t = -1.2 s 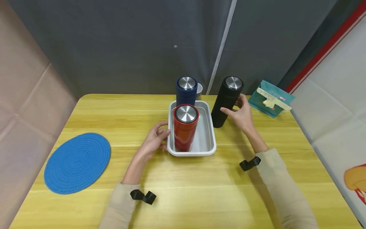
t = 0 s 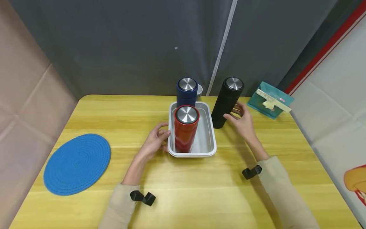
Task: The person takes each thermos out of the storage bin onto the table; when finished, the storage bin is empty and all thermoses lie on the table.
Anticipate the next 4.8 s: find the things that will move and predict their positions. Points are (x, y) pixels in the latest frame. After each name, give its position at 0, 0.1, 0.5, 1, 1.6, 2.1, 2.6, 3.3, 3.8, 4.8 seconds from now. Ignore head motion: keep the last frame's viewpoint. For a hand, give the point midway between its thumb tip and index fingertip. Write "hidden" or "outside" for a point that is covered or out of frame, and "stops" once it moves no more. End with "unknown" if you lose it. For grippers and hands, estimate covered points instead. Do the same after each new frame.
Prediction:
red thermos: (186, 130) (186, 130) (186, 130) (186, 130) (186, 130) (186, 130) (186, 130) (189, 126) (196, 120) (222, 107)
right hand: (231, 107) (231, 108) (233, 114) (219, 125) (192, 134) (187, 131) (187, 131) (191, 126) (199, 120) (225, 105)

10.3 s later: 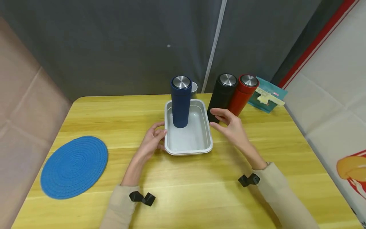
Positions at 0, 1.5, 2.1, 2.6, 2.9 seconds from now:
navy blue thermos: (181, 102) (181, 102) (187, 106) (190, 108) (194, 109)
right hand: (212, 117) (183, 100) (190, 104) (193, 106) (197, 108)

